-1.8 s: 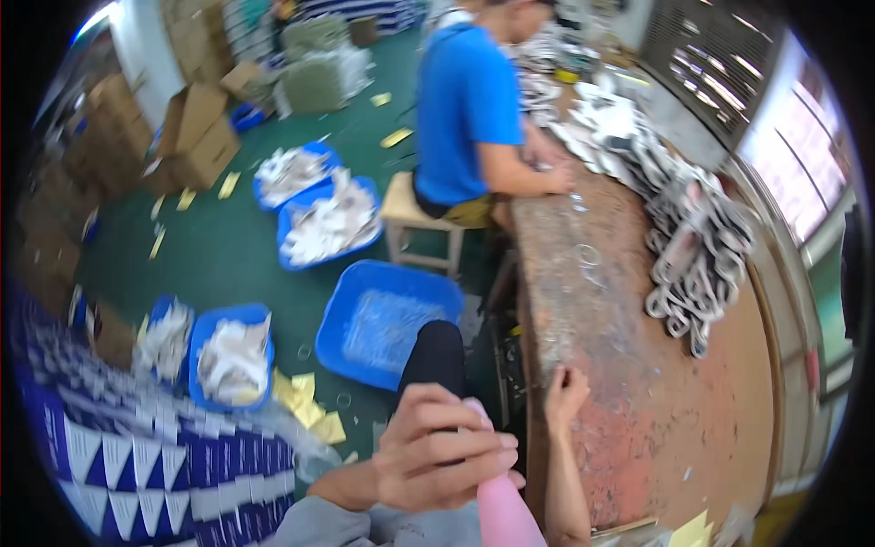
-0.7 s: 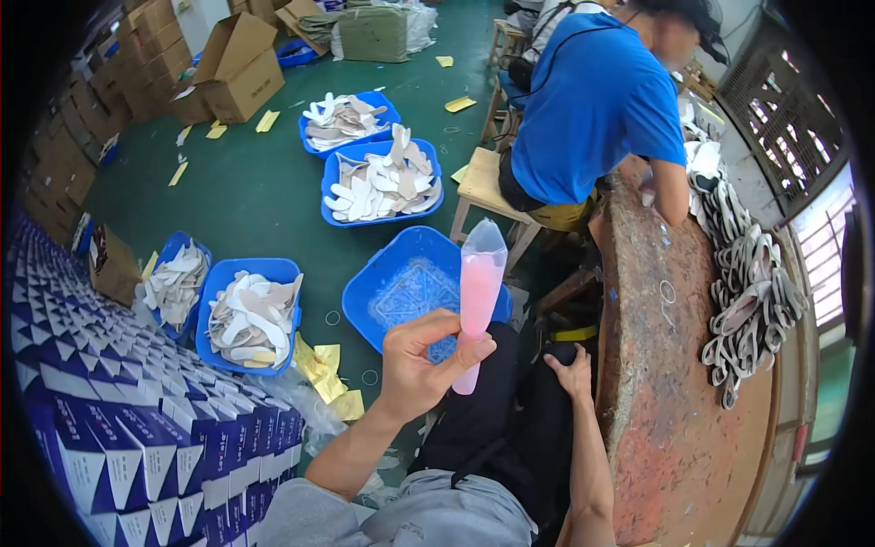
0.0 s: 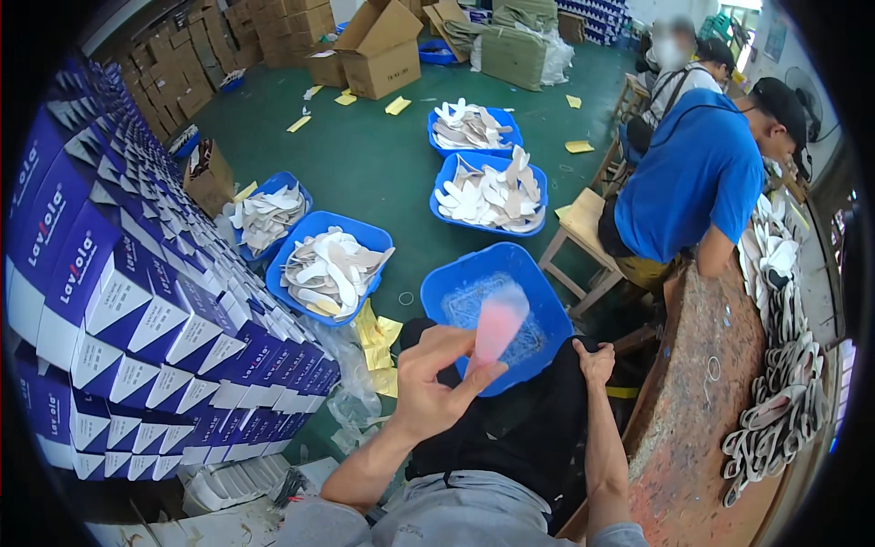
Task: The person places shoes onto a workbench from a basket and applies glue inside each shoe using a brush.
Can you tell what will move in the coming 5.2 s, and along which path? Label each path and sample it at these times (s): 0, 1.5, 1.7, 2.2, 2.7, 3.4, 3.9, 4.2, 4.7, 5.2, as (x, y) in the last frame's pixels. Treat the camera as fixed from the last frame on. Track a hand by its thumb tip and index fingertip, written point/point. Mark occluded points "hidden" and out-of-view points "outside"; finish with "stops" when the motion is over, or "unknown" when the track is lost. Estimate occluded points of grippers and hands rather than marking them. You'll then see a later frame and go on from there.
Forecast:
pink ice pop in plastic tube: (495, 332) (476, 206) (440, 137) outside outside outside outside outside (242, 1) (233, 10)
empty blue plastic basket: (495, 312) (493, 327) (498, 307) (463, 213) (452, 51) (449, 70) (449, 70) (449, 70) (449, 70) hidden
left hand: (493, 363)/(488, 348) (484, 210)/(476, 198) (452, 141)/(443, 127) outside outside outside outside outside outside (235, 9)/(236, 6)
right hand: (573, 342)/(599, 346) (534, 375)/(533, 377) (533, 348)/(533, 350) (507, 202)/(507, 207) (458, 16)/(457, 24) (437, 122)/(434, 125) (386, 92)/(387, 93) (352, 61)/(353, 64) (328, 83)/(329, 86) (290, 64)/(291, 66)

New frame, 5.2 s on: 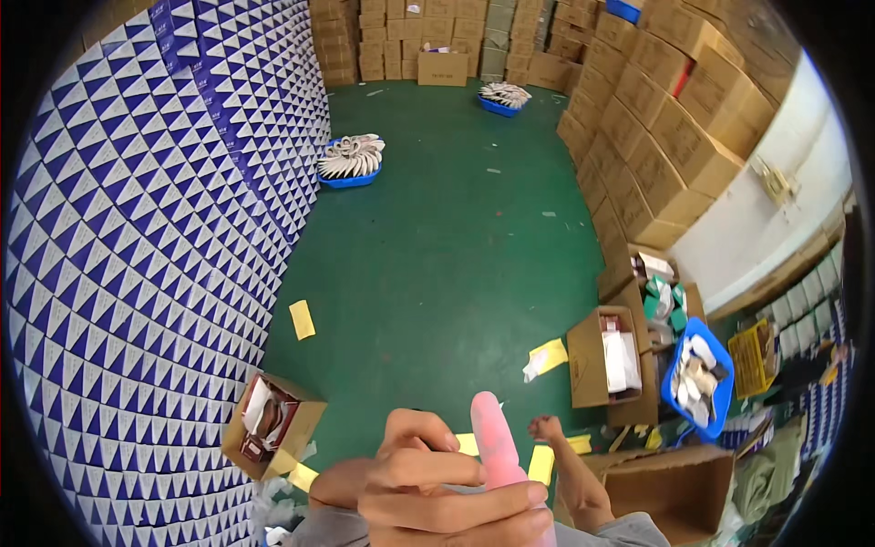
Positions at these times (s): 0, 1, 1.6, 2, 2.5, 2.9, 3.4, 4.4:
pink ice pop in plastic tube: (505, 472) (419, 45) (386, 36) (406, 31) (416, 20) (434, 9) (471, 9) (498, 38)
left hand: (517, 480)/(546, 491) (424, 40)/(426, 42) (391, 32)/(392, 30) (409, 28)/(410, 26) (420, 18)/(420, 15) (437, 5)/(437, 4) (472, 5)/(474, 4) (498, 34)/(500, 34)
right hand: (528, 423)/(527, 424) (516, 234)/(512, 239) (455, 178)/(452, 180) (456, 148)/(456, 150) (468, 111)/(466, 114) (463, 109)/(463, 112) (485, 90)/(484, 94) (477, 87)/(487, 95)

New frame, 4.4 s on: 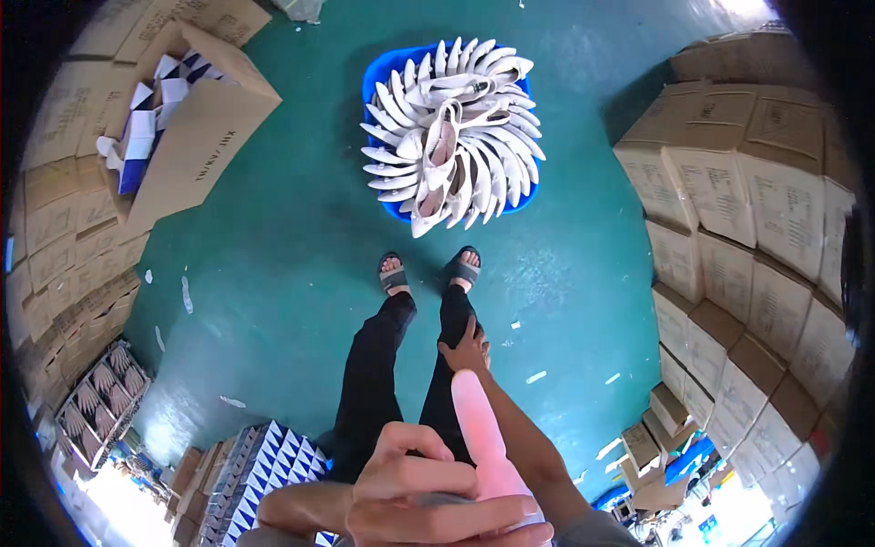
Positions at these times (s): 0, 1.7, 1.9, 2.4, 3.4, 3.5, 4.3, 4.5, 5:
pink ice pop in plastic tube: (492, 462) hidden hidden hidden hidden hidden outside outside outside
right hand: (440, 344)/(474, 319) (364, 282)/(371, 285) (343, 223)/(350, 229) (440, 36)/(433, 49) (353, 41)/(353, 33) (363, 45)/(364, 34) (443, 414)/(442, 408) (447, 429)/(445, 423) (457, 485)/(452, 479)

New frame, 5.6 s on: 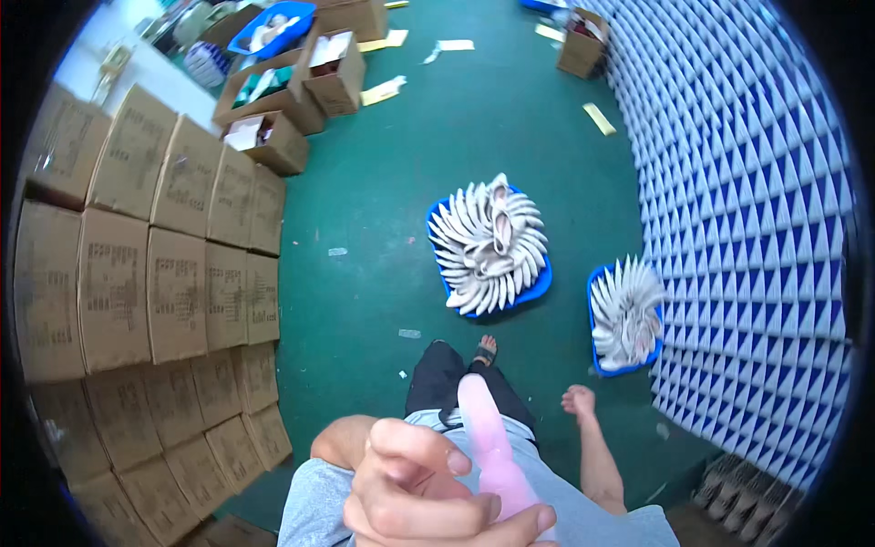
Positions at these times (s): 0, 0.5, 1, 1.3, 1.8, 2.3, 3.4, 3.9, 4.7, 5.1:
pink ice pop in plastic tube: (495, 458) (384, 230) (383, 59) outside outside outside outside outside outside outside
left hand: (522, 529)/(544, 544) (379, 236)/(359, 184) (393, 61)/(366, 37) outside outside outside outside outside outside outside
right hand: (569, 393)/(567, 393) (533, 298)/(535, 295) (546, 262)/(547, 265) (525, 220)/(526, 224) (540, 125)/(539, 129) (537, 87)/(537, 91) (530, 7)/(531, 11) outside/(514, 2) (508, 5)/(510, 9) outside

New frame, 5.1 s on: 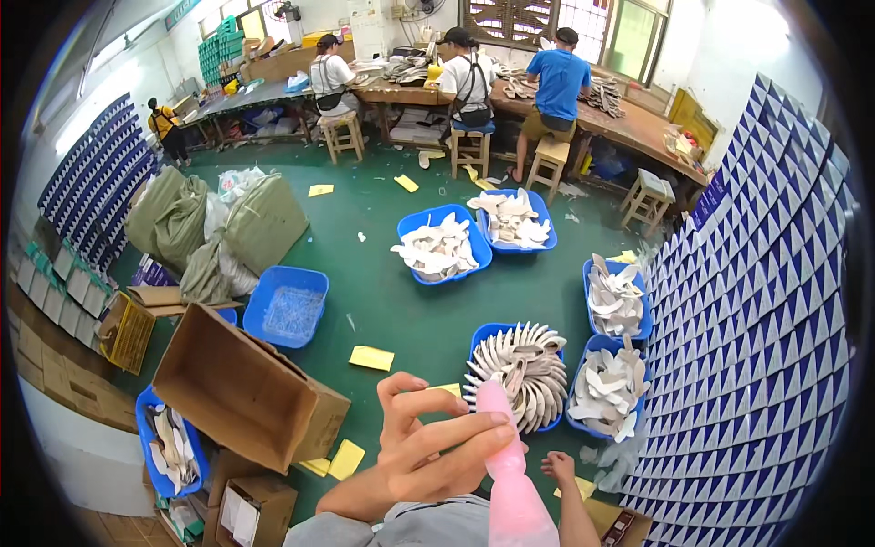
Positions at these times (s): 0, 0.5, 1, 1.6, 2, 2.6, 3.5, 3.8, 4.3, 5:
pink ice pop in plastic tube: (506, 468) (498, 241) (498, 188) (503, 117) (526, 98) (554, 80) (549, 74) (551, 81) (545, 86) (553, 131)
left hand: (496, 437)/(511, 427) (493, 240)/(500, 212) (485, 191)/(498, 169) (495, 121)/(501, 105) (520, 102)/(525, 90) (552, 85)/(548, 75) (545, 78)/(538, 70) (547, 85)/(539, 79) (538, 94)/(535, 87) (554, 151)/(560, 147)
right hand: (546, 457)/(544, 457) (535, 442)/(534, 445) (530, 383)/(528, 387) (510, 321)/(508, 326) (530, 294)/(527, 299) (572, 238)/(570, 241) (565, 178)/(566, 182) (545, 174)/(544, 176) (526, 177)/(526, 179) (452, 215)/(451, 218)

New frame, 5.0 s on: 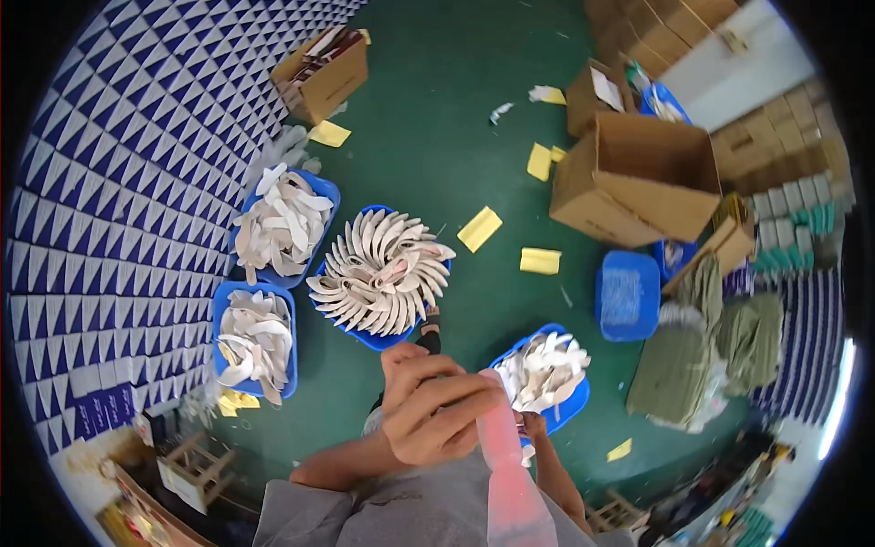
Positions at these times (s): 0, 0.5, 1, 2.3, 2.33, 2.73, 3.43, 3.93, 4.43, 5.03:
pink ice pop in plastic tube: (506, 462) (458, 178) (478, 63) (523, 103) (523, 107) (476, 182) outside outside outside outside
left hand: (490, 407)/(497, 392) (395, 162)/(352, 151) (412, 109)/(387, 103) (493, 164)/(527, 185) (495, 169)/(529, 191) (442, 246)/(458, 287) outside outside outside outside
right hand: (520, 414)/(518, 413) (509, 237)/(507, 238) (471, 151)/(472, 153) (363, 195)/(364, 196) (361, 197)/(363, 198) (354, 182)/(357, 182) (314, 375)/(316, 372) (346, 405)/(347, 398) (328, 410)/(327, 400) (270, 402)/(272, 396)

